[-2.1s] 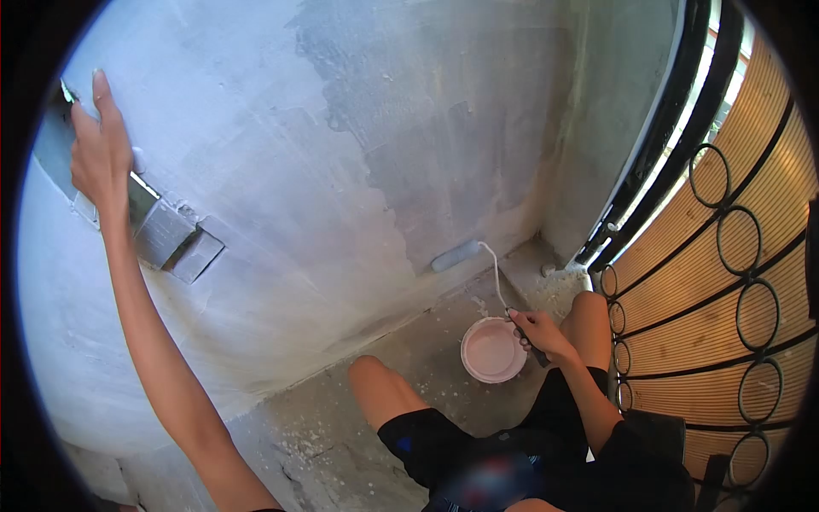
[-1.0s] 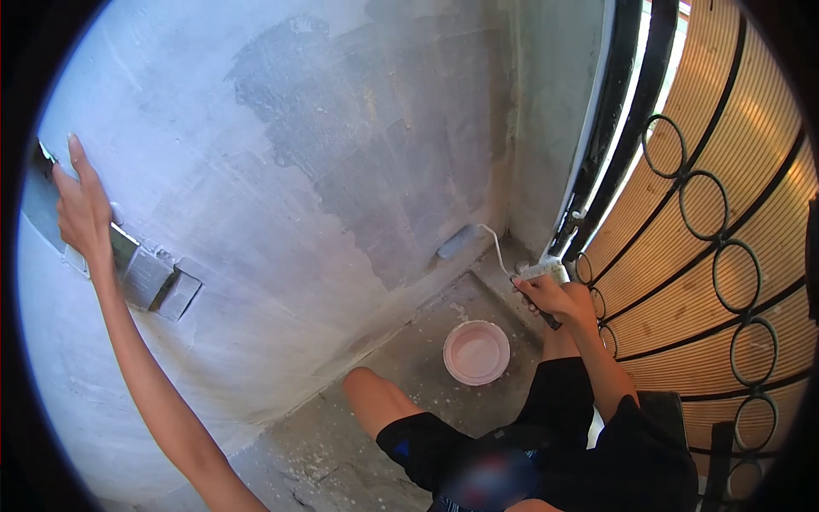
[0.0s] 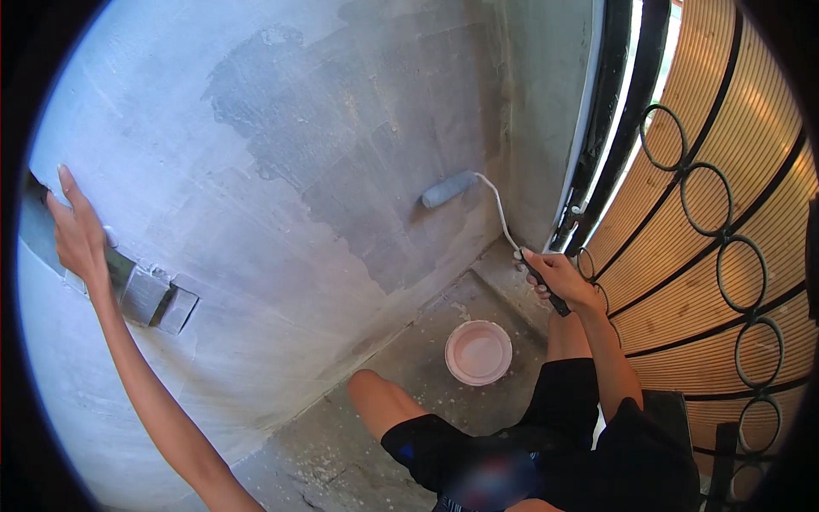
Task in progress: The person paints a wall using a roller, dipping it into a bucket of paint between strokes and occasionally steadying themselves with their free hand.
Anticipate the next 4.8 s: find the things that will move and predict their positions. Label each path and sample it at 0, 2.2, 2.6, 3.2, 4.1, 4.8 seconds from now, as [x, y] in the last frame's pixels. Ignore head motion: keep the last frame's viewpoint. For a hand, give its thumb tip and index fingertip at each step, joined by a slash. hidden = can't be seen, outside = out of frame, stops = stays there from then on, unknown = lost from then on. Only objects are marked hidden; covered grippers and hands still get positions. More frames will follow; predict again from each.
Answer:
paint roller with black handle: [498, 202] [503, 245] [508, 227] [483, 252] [482, 263] [508, 237]
right hand: [528, 253]/[520, 272] [512, 271]/[501, 292] [506, 243]/[503, 269] [481, 273]/[482, 298] [477, 285]/[477, 312] [495, 259]/[495, 283]

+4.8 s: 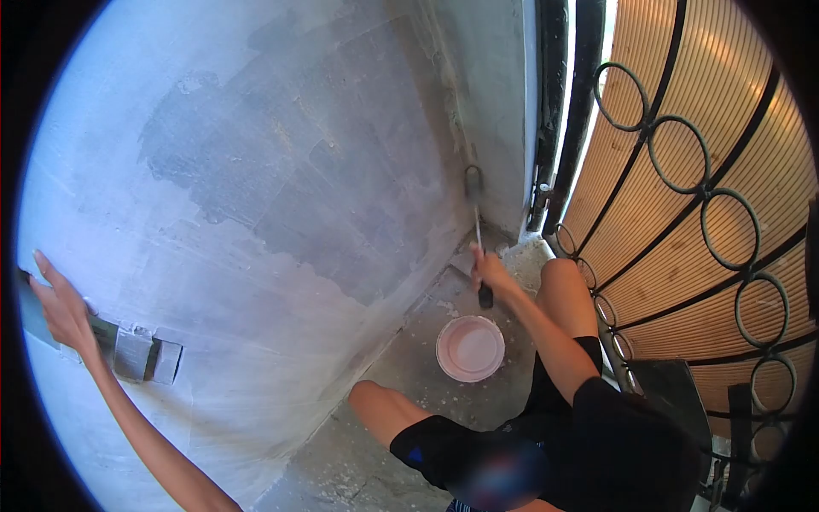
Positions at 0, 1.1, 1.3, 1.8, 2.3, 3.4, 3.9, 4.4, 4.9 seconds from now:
paint roller with black handle: [477, 228] [467, 260] [480, 238] [461, 267] [456, 271] [368, 344] [183, 303] [196, 287] [243, 303]
right hand: [468, 253]/[472, 277] [468, 271]/[477, 293] [474, 250]/[477, 273] [460, 285]/[469, 307] [452, 288]/[462, 310] [408, 362]/[434, 380] [243, 337]/[276, 351] [258, 310]/[272, 301] [301, 329]/[314, 329]

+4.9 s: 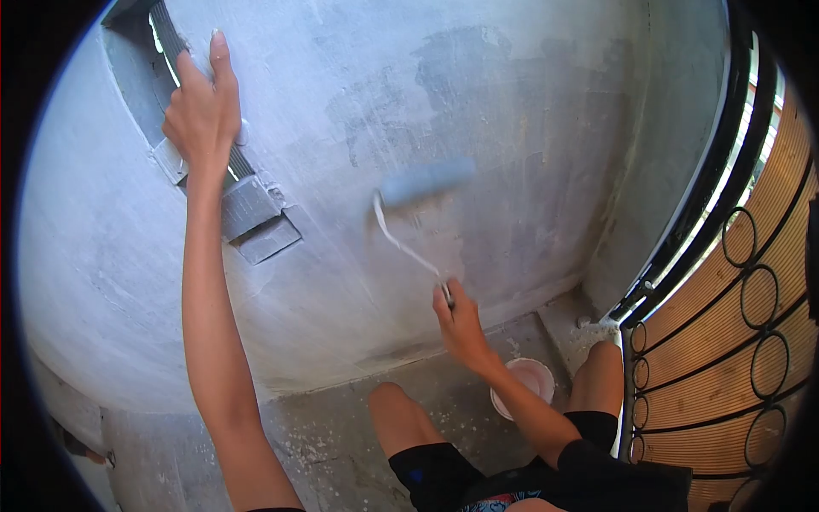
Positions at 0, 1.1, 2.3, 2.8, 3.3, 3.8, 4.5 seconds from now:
paint roller with black handle: [392, 238] [370, 215] [424, 268] [361, 211] [414, 297] [424, 327] [427, 325]
right hand: [436, 291]/[442, 298] [425, 268]/[431, 271] [473, 303]/[479, 305] [414, 264]/[422, 269] [450, 332]/[452, 334] [452, 354]/[451, 355] [453, 356]/[454, 364]

